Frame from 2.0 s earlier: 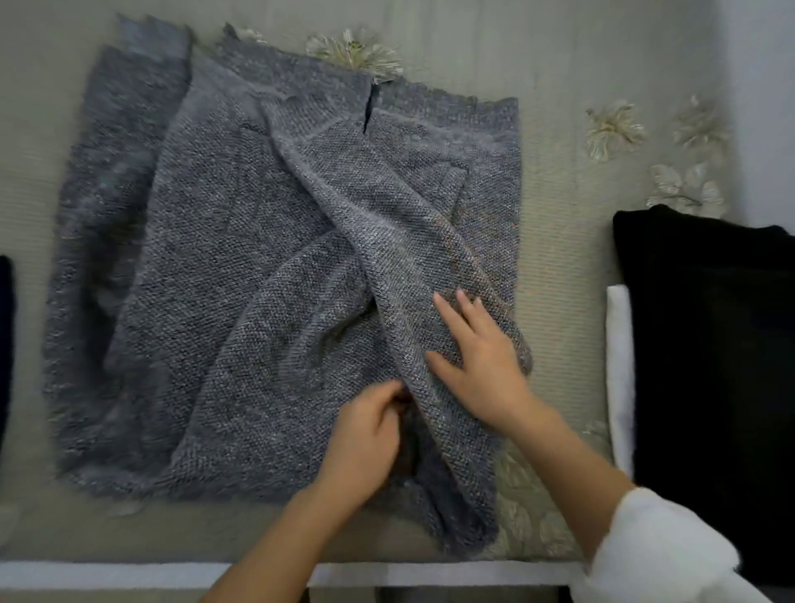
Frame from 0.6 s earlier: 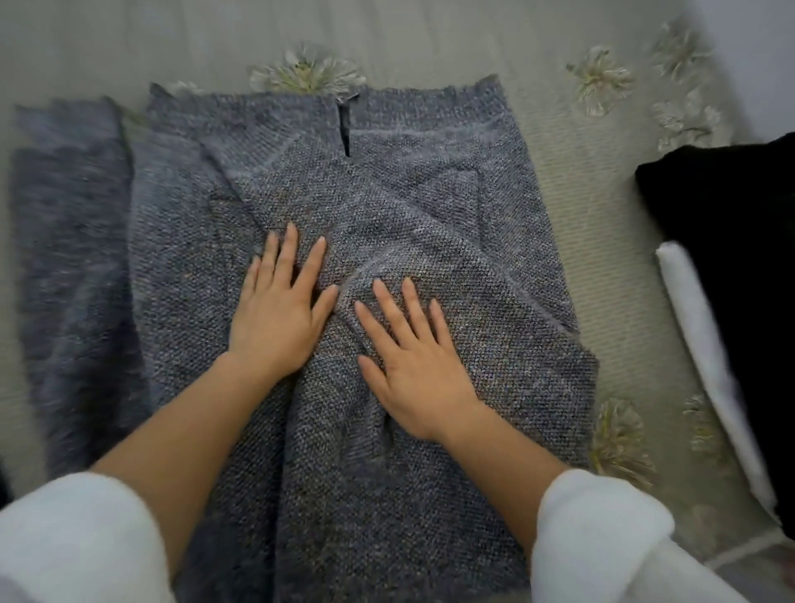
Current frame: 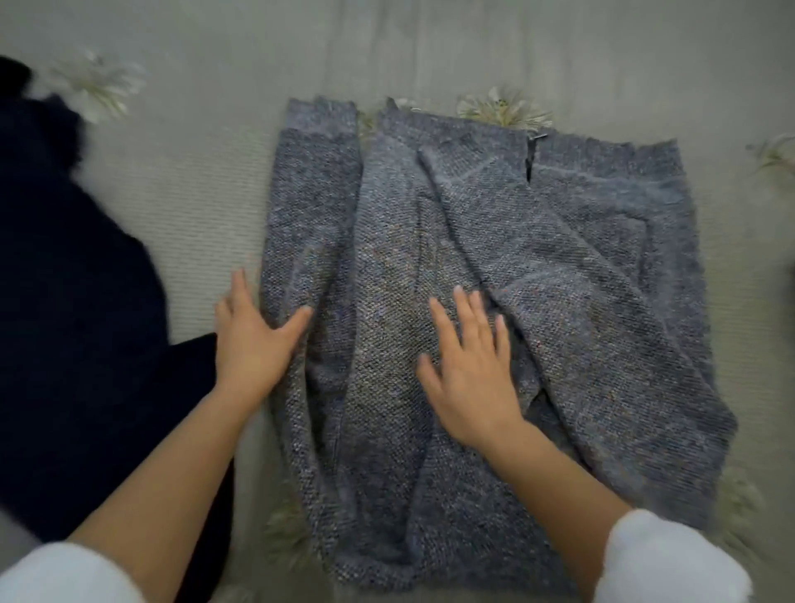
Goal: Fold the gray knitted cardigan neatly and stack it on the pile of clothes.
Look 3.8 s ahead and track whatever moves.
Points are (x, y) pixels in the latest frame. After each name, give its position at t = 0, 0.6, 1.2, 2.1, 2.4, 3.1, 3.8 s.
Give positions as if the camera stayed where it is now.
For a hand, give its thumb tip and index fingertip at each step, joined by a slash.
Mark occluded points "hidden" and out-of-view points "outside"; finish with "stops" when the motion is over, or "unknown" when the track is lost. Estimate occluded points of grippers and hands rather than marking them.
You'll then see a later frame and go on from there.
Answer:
gray knitted cardigan: (509, 342) (487, 335) (460, 374) (536, 351) (531, 344) (550, 361) (556, 358)
left hand: (306, 307)/(245, 273) (133, 371)/(147, 361) (317, 297)/(296, 248) (523, 497)/(511, 422) (485, 453)/(450, 385) (494, 486)/(465, 410) (429, 537)/(449, 487)
right hand: (419, 350)/(434, 292) (340, 414)/(347, 344) (467, 331)/(455, 327) (674, 185)/(673, 168) (639, 258)/(642, 237) (571, 475)/(560, 411) (674, 571)/(644, 479)

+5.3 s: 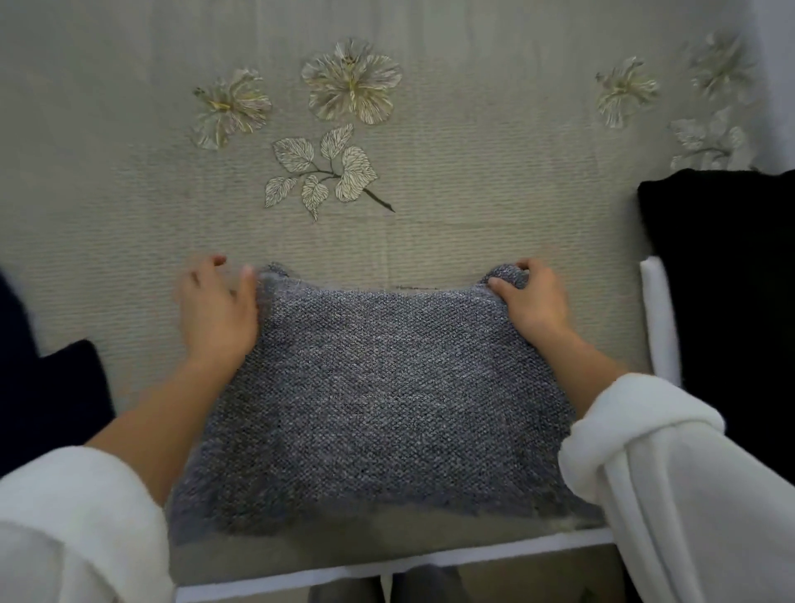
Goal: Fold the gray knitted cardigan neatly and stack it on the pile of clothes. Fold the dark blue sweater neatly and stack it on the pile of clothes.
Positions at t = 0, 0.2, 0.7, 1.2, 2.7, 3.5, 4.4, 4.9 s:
gray knitted cardigan: (388, 398) (385, 389) (378, 398) (390, 458) outside outside (794, 310) (794, 310)
dark blue sweater: (40, 392) (40, 392) (40, 392) (40, 392) (40, 392) (40, 392) (40, 392) outside
left hand: (247, 264)/(225, 262) (347, 347)/(340, 302) (316, 365)/(293, 323) (247, 416)/(234, 413) outside outside (48, 567)/(51, 509) outside
right hand: (493, 274)/(516, 263) (465, 298)/(487, 263) (496, 365)/(484, 329) (529, 396)/(546, 391) outside outside (207, 520)/(242, 439) outside/(46, 486)

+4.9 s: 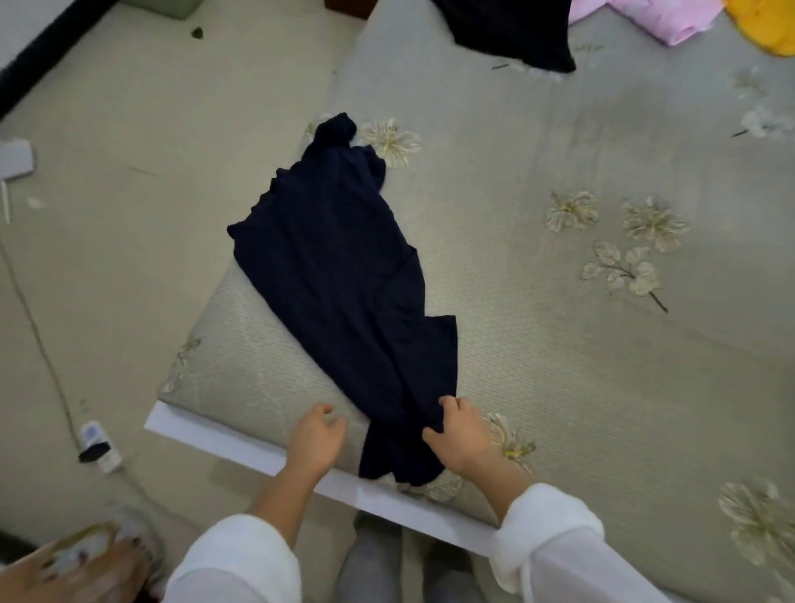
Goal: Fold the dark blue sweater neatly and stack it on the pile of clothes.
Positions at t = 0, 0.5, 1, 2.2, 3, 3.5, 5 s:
dark blue sweater: (345, 286) (344, 278) (413, 253) (585, 364) (617, 413) (628, 344) (664, 241)
left hand: (341, 417)/(329, 406) (363, 365)/(366, 365) (426, 309)/(398, 318) (522, 362)/(513, 364) outside unknown
right hand: (425, 426)/(441, 396) (426, 353)/(425, 344) (656, 275)/(665, 253) (748, 368)/(709, 359) outside outside outside

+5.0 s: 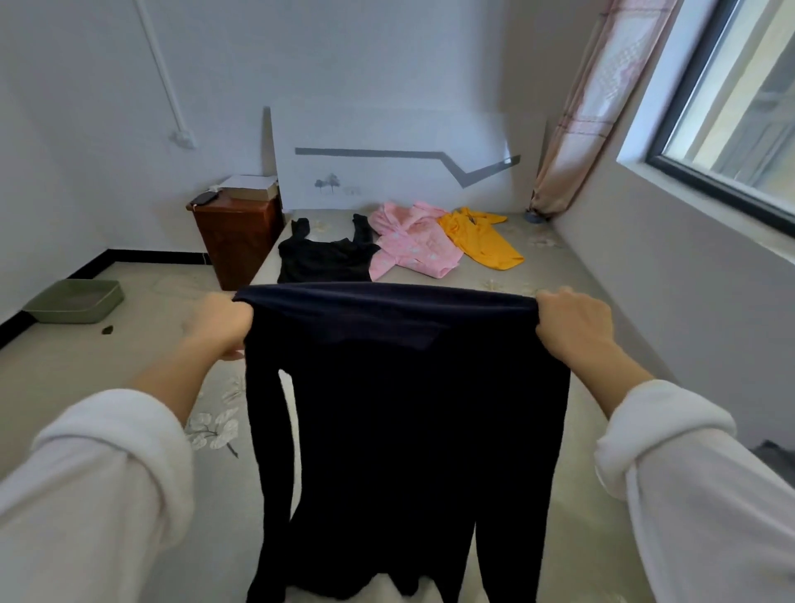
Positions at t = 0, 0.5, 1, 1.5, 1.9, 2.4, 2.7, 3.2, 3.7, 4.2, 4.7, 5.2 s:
dark blue sweater: (397, 423) (399, 305) (393, 466) (391, 485) (393, 500) (392, 492) (406, 490) (404, 489) (422, 479) (412, 492) (385, 499) (388, 498)
left hand: (236, 315)/(246, 322) (262, 289)/(260, 255) (286, 562)/(285, 519) outside outside (458, 569)/(448, 537) (458, 566)/(452, 537) (458, 565)/(453, 537) (459, 565)/(452, 537) (494, 595)/(484, 556) outside (394, 573)/(399, 537)
right hand: (553, 316)/(547, 314) (553, 304)/(538, 270) (511, 539)/(507, 505) outside outside (559, 562)/(554, 564) (526, 503)/(528, 507) (499, 457)/(505, 466) (595, 475)/(595, 477) (543, 426)/(551, 421) (460, 556)/(456, 528) (465, 528)/(484, 507)

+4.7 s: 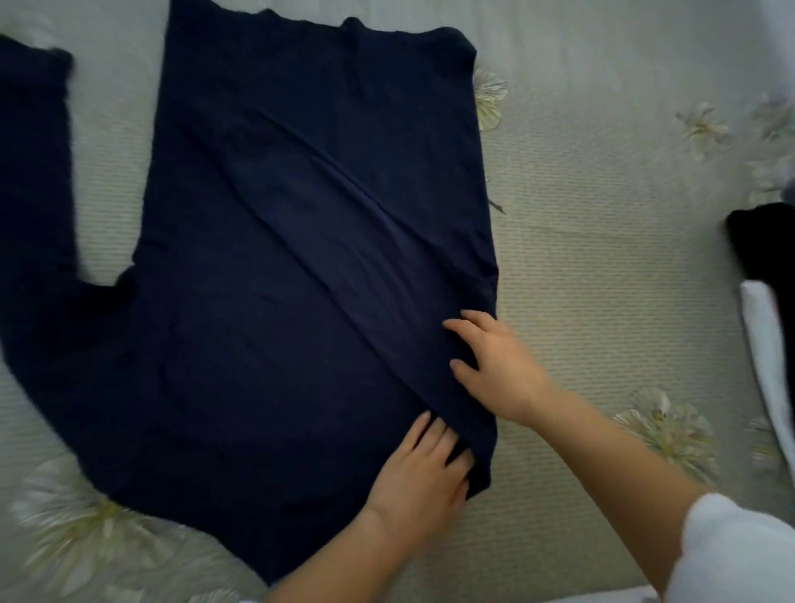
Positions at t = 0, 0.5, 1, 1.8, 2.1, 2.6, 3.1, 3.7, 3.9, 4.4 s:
dark blue sweater: (317, 274) (326, 270) (312, 267) (258, 255) (179, 253) (247, 258) (216, 261) (324, 267) (322, 260) (333, 260)
left hand: (466, 477)/(472, 441) (337, 385)/(345, 333) (94, 338)/(92, 291) outside outside outside outside (287, 333)/(292, 287) stops
right hand: (451, 358)/(445, 316) (459, 316)/(491, 285) (232, 359)/(246, 305) (136, 367)/(141, 305) (128, 377)/(147, 307) (148, 506)/(146, 480) (121, 391)/(120, 326) (376, 267)/(386, 251) (321, 223)/(360, 178) (425, 156)/(420, 155)

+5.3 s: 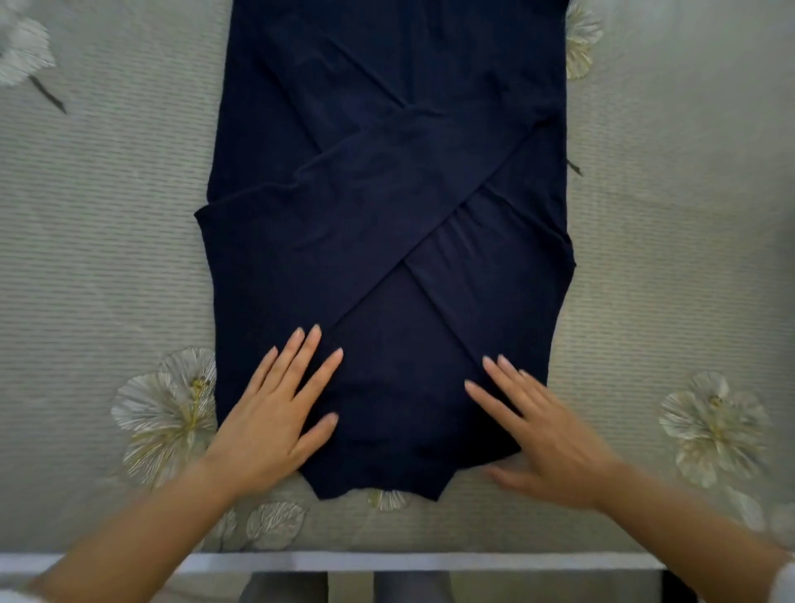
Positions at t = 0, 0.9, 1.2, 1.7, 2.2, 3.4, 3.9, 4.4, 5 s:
dark blue sweater: (391, 224) (394, 308) (402, 266) (390, 232) (389, 239) (378, 208) (383, 201) (314, 193) (296, 206)
left hand: (337, 416)/(337, 351) (251, 486)/(293, 506) (241, 334)/(306, 343) (285, 116)/(271, 69) (342, 85)/(346, 94) (430, 291)/(415, 244) (413, 253)/(417, 240) (169, 233)/(219, 240) (201, 299)/(195, 280)
right hand: (484, 464)/(469, 380) (559, 493)/(518, 492) (574, 348)/(519, 344) (525, 129)/(536, 106) (471, 122)/(498, 80) (545, 258)/(585, 241) (505, 199)/(477, 196) (218, 236)/(238, 191) (271, 164)/(272, 129)

